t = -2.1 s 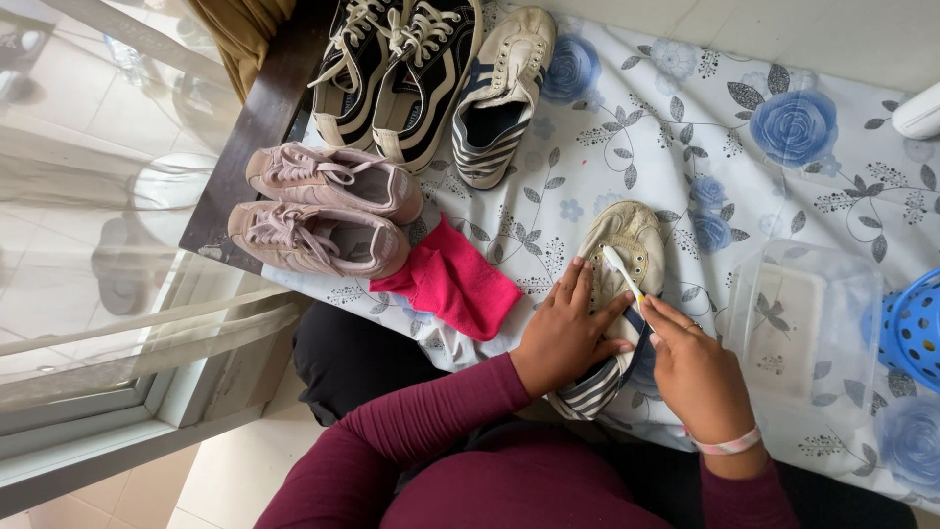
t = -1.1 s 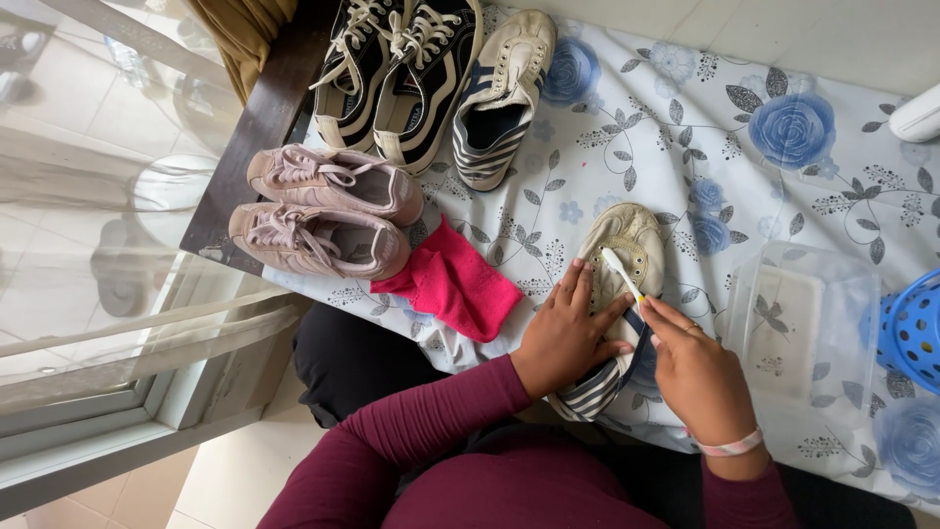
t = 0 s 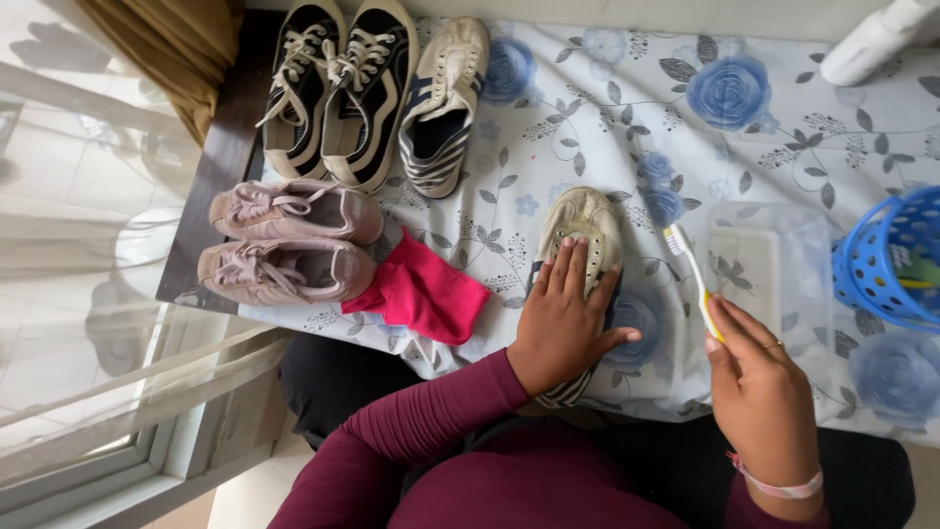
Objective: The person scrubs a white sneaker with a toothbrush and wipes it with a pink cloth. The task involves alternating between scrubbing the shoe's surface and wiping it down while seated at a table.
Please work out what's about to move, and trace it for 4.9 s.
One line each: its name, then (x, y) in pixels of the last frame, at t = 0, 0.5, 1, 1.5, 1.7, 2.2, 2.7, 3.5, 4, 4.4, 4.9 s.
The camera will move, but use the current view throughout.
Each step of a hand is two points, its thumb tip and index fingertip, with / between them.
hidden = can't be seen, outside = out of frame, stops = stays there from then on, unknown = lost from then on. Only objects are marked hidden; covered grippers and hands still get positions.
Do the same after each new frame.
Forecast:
yellow and white toothbrush: (705, 301) (758, 318) (764, 307) (749, 297) (741, 307) stops
pink cloth: (421, 291) (421, 291) (421, 291) (421, 291) (421, 291) (421, 291) (403, 286) (582, 219) (576, 213) (569, 234) (588, 221)
left hand: (642, 336)/(613, 266) (726, 384)/(728, 311) (733, 381)/(741, 316) (730, 377)/(744, 314) (719, 359)/(729, 303) (576, 324)/(566, 301) (591, 330)/(574, 273) (597, 312)/(569, 267) (605, 317)/(563, 258) stops
right hand: (715, 345)/(709, 299) (771, 348)/(758, 310) (761, 350)/(768, 313) (737, 351)/(757, 308) (721, 346)/(722, 304) (520, 295)/(514, 280) (446, 317)/(454, 315) (580, 245)/(576, 209) (577, 237)/(570, 208) (571, 256)/(562, 244) (589, 236)/(583, 220)

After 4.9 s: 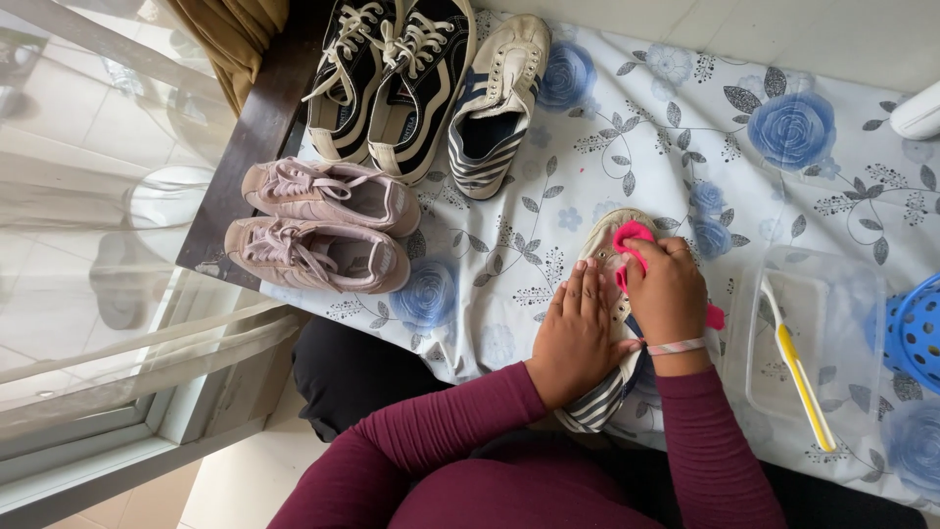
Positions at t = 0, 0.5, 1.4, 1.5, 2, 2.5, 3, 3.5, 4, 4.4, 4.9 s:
pink cloth: (633, 245) (647, 272) (649, 284) (644, 255) (643, 289) (612, 255) (606, 255) (616, 252) (643, 263) (642, 281) (644, 294)
right hand: (632, 260)/(627, 244) (644, 283)/(641, 271) (650, 286)/(643, 273) (645, 267)/(639, 248) (646, 301)/(632, 292) (621, 270)/(605, 261) (603, 265)/(597, 254) (613, 254)/(610, 243) (641, 273)/(637, 260) (644, 284)/(636, 275) (643, 297)/(634, 286)

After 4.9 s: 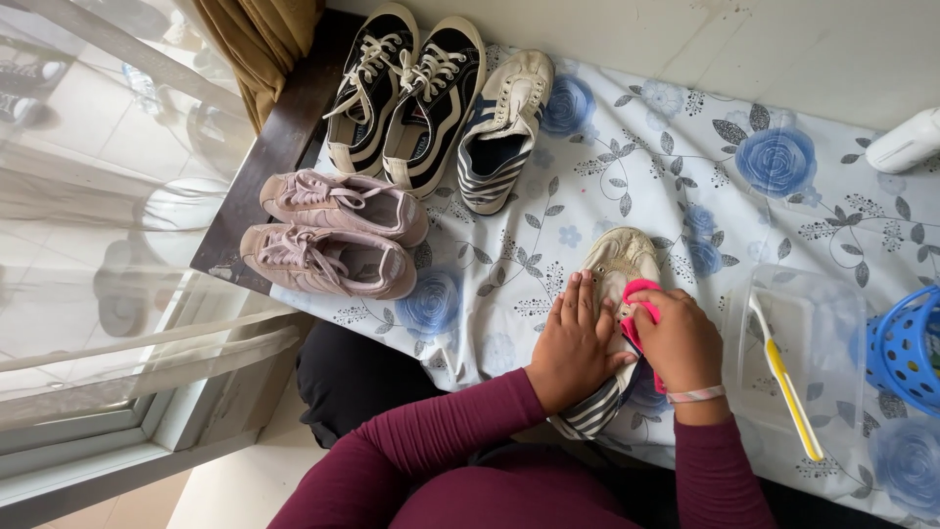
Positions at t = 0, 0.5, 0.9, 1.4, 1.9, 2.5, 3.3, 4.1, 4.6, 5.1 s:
yellow and white toothbrush: (780, 370) (780, 370) (780, 370) (782, 363) (785, 364) (772, 368) (768, 372) (774, 364) (782, 360) (761, 366)
pink cloth: (640, 304) (682, 315) stops
left hand: (637, 360)/(608, 302) (663, 363)/(664, 308) (726, 390)/(756, 335) (728, 399)/(739, 389) (746, 435)/(750, 352) (748, 427)/(745, 345) (742, 423)/(742, 342) stops
right hand: (640, 310)/(631, 299) (676, 345)/(685, 309) (753, 384)/(742, 345) (779, 386)/(787, 358) (782, 394)/(792, 363) (766, 401)/(779, 361) (759, 404)/(774, 363) (772, 402)/(781, 362) (782, 404)/(791, 360) (760, 405)/(766, 359)

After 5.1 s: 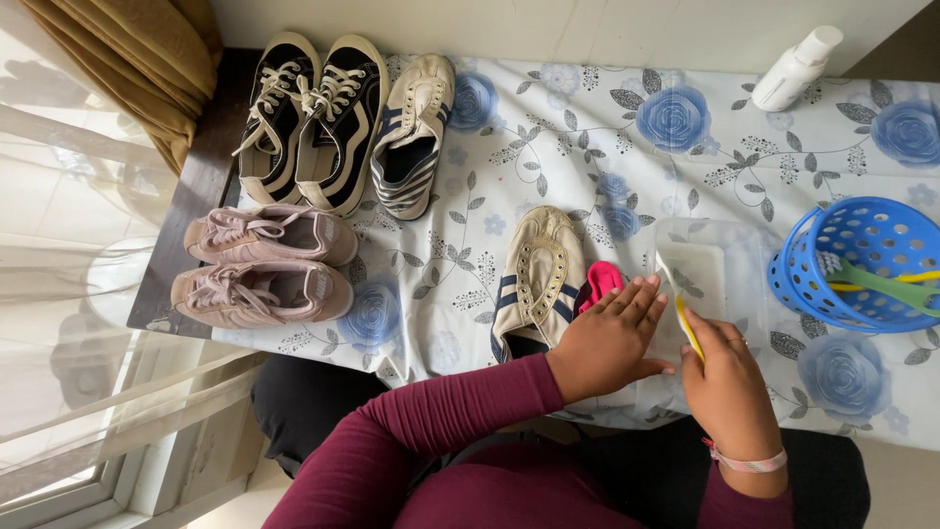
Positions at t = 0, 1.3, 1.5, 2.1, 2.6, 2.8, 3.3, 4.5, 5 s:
yellow and white toothbrush: (683, 314) (580, 294) (567, 293) (565, 288) (568, 286) (573, 285) (567, 287) (560, 285) (557, 288)
left hand: (671, 370)/(662, 296) (562, 345)/(545, 293) (560, 345)/(537, 290) (570, 348)/(538, 285) stops
right hand: (688, 351)/(687, 307) (594, 331)/(586, 293) (579, 328)/(574, 292) (580, 322)/(572, 291) (580, 319)/(573, 289) (585, 319)/(579, 289) (592, 326)/(569, 287) (588, 325)/(562, 290) (584, 328)/(558, 293)

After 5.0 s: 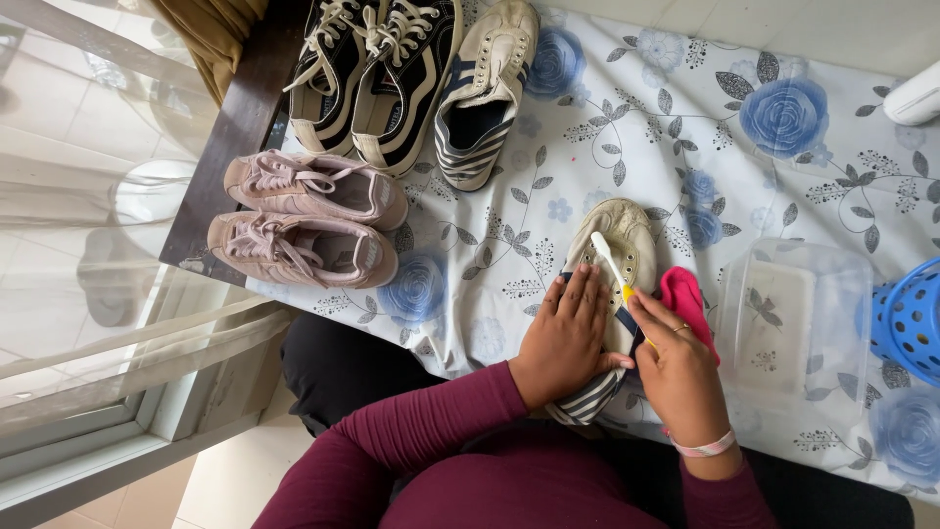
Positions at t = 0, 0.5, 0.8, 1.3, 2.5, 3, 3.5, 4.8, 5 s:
yellow and white toothbrush: (627, 294) (625, 298) (633, 297) (625, 299) (646, 292) (659, 294) (661, 296) (668, 307) (674, 309)
right hand: (650, 342)/(628, 300) (652, 348)/(628, 305) (657, 347)/(635, 303) (651, 347)/(629, 306) (667, 341)/(647, 297) (678, 345)/(659, 297) (682, 348)/(661, 301) (692, 362)/(665, 311) (705, 366)/(673, 317)

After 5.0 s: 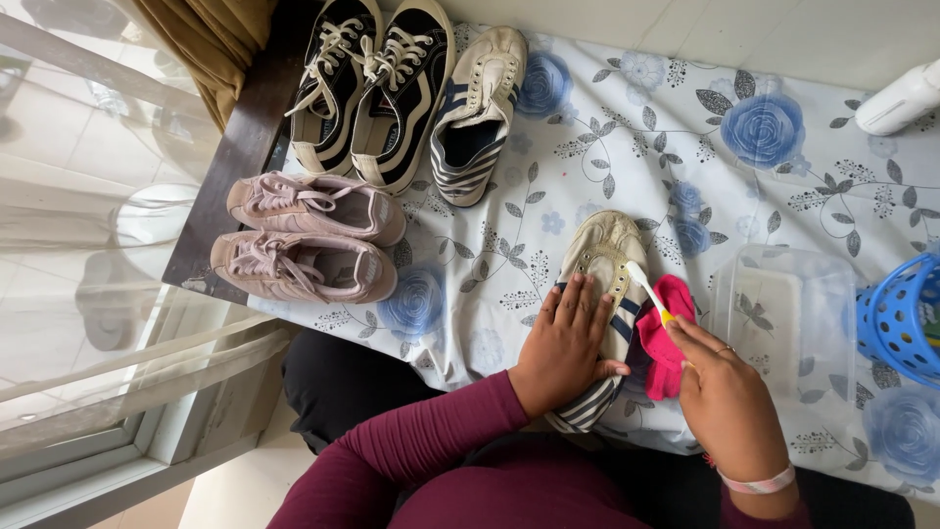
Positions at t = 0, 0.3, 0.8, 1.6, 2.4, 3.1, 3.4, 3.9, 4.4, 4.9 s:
yellow and white toothbrush: (665, 316) (664, 312) (664, 316) (666, 311) (649, 309) (631, 304) (629, 301) (622, 300) (632, 300) (624, 316)
right hand: (698, 371)/(665, 324) (695, 365)/(666, 319) (700, 367)/(664, 322) (703, 363)/(668, 319) (674, 356)/(649, 314) (660, 351)/(632, 311) (658, 345)/(631, 306) (649, 342)/(624, 308) (661, 344)/(634, 306) (660, 360)/(628, 321)

